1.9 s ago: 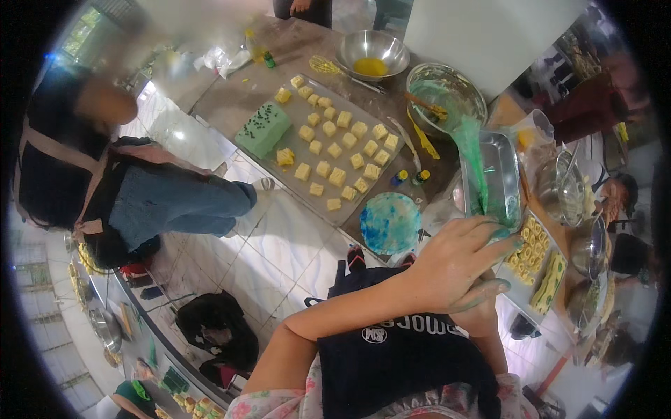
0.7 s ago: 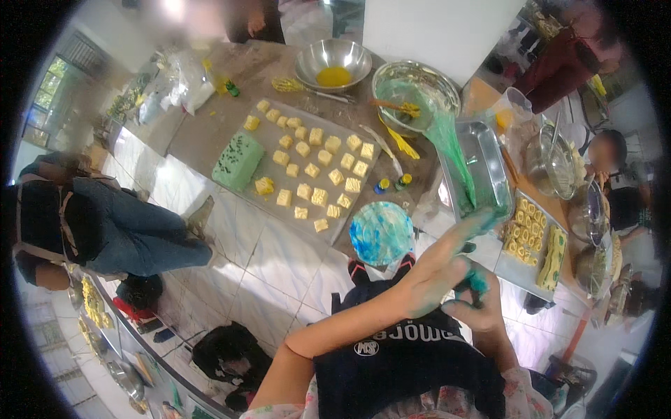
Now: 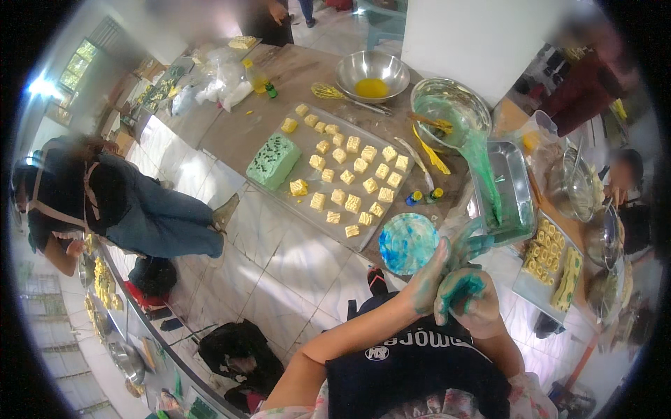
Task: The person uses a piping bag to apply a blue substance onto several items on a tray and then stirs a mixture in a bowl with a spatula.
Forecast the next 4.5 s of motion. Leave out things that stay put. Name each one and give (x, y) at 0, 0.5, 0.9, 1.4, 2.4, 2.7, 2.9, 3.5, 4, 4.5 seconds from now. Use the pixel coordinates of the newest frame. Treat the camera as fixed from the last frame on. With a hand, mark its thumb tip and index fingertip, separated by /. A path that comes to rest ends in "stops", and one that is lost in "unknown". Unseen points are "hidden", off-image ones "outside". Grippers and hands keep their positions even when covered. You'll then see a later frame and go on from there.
left hand: (442, 237)/(474, 225) (419, 237)/(452, 229) (420, 237)/(456, 220) (403, 235)/(450, 212) (419, 239)/(463, 222) (409, 243)/(451, 222) (406, 246)/(450, 221) (390, 228)/(427, 194) (449, 234)/(448, 196) (373, 238)/(353, 184)
right hand: (471, 308)/(443, 298) (441, 290)/(432, 285) (435, 304)/(435, 296) (430, 301)/(439, 275) (426, 342)/(433, 312) (421, 338)/(427, 310) (420, 332)/(428, 307) (439, 319)/(456, 294) (454, 323)/(474, 299) (453, 327)/(470, 301)

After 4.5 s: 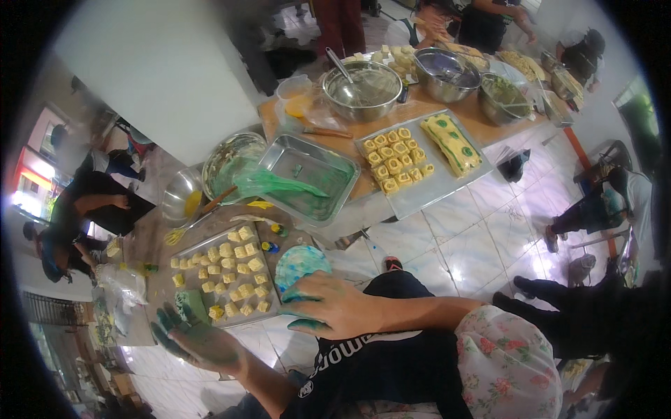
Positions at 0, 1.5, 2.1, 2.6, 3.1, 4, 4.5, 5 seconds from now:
left hand: (170, 337)/(154, 320) (246, 309)/(237, 286) (214, 278)/(210, 265) (226, 250)/(224, 248) (217, 274)/(217, 274) (374, 252)/(346, 243) (527, 185)/(520, 153) (502, 80)/(506, 73)
right hand: (300, 332)/(284, 308) (454, 231)/(453, 209) (434, 239)/(437, 221) (431, 244)/(436, 230) (414, 255)/(417, 240) (509, 255)/(514, 240) (565, 218)/(567, 209) (581, 121)/(582, 109)

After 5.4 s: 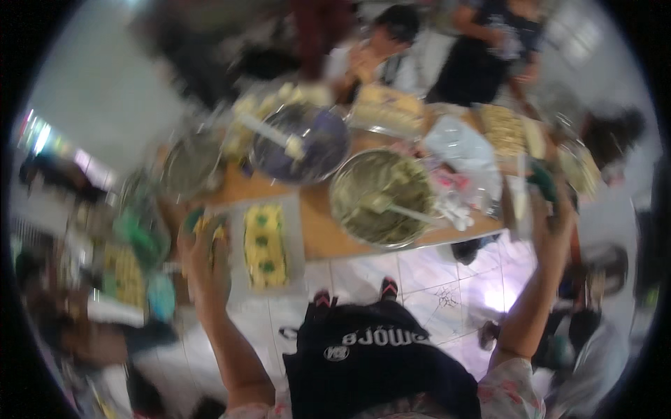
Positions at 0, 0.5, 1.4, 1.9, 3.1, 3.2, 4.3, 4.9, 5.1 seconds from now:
left hand: (219, 240)/(217, 218) (242, 273)/(246, 257) (393, 302)/(351, 243) (333, 326)/(350, 273) (343, 269)/(379, 225) (346, 271)/(379, 225) (352, 277)/(388, 238) (368, 302)/(392, 231) (381, 310)/(407, 231)
right hand: (536, 191)/(544, 174) (527, 167)/(527, 153) (541, 142)/(546, 130) (517, 114)/(524, 98) (522, 96)/(533, 72) (518, 95)/(530, 68) (554, 157)/(568, 147) (501, 245)/(511, 213) (499, 252)/(509, 219)

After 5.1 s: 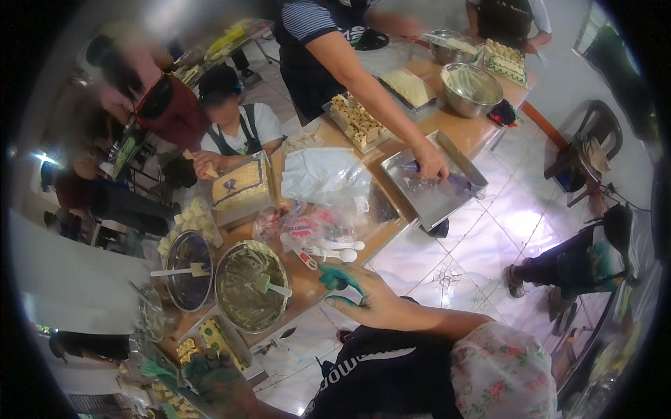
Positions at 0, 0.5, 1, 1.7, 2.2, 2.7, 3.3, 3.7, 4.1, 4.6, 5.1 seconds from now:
purple icing piping bag: (451, 179) (451, 179) (451, 179) (451, 179) (415, 169) (405, 160) (209, 256) (163, 345) (159, 370) (167, 364) (169, 356)
left hand: (178, 393)/(167, 357) (182, 392)/(193, 367) (180, 392)/(187, 367) (180, 387)/(189, 356) unknown
right hand: (335, 302)/(326, 265) (348, 296)/(342, 260) (337, 304)/(329, 270) (398, 208)/(397, 193) (433, 171)/(429, 162) (428, 155)/(426, 153) (244, 201)/(237, 189) (166, 305)/(165, 296) (169, 336)/(166, 332) (172, 334)/(172, 329) (177, 328)/(174, 321)

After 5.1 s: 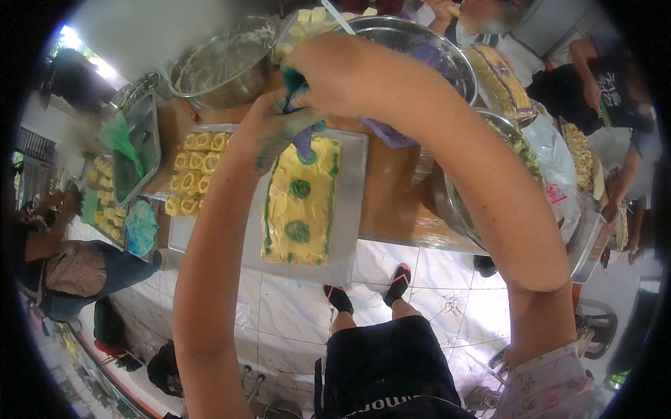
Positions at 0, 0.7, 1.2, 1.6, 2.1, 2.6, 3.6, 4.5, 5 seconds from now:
left hand: (320, 109)/(321, 108) (317, 105)/(319, 104) (312, 101)/(312, 112) (306, 104)/(310, 115) (309, 102)/(314, 115) (311, 100)/(313, 119) stops
right hand: (303, 98)/(309, 80) (304, 96)/(307, 85) (298, 93)/(299, 84) (293, 95)/(296, 84) (293, 96)/(301, 86) (296, 102)/(304, 88) stops

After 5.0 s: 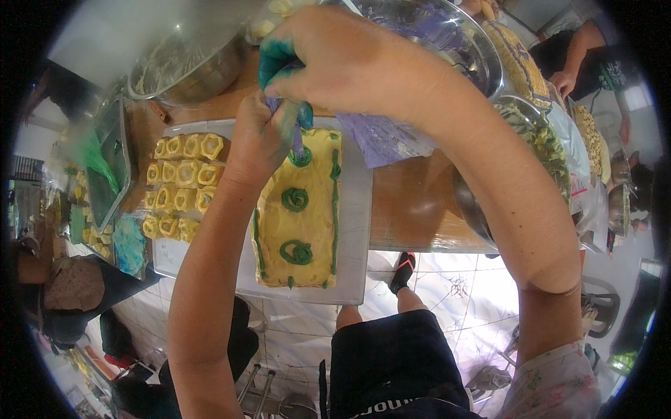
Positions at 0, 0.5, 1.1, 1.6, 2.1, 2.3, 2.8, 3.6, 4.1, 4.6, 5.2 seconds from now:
purple icing piping bag: (283, 110) (283, 112) (284, 111) (280, 112) (281, 114) (282, 115) (281, 116) (281, 119) (280, 114) (266, 107) (266, 158)
left hand: (300, 90)/(303, 114) (298, 92)/(302, 115) (296, 97)/(300, 115) (293, 101)/(298, 114) (295, 102)/(301, 113) (293, 108)/(298, 115) (294, 109)/(299, 115) (295, 114)/(297, 117) (295, 106)/(298, 112) (291, 89)/(291, 106) (286, 139)/(288, 153)
right hand: (277, 92)/(287, 66) (276, 92)/(285, 68) (276, 94)/(283, 66) (279, 97)/(286, 71) (277, 92)/(284, 68) (281, 102)/(287, 77) (283, 106)/(290, 82) (278, 100)/(286, 78) (279, 98)/(282, 70) (280, 79)/(292, 67) (290, 130)/(299, 130)

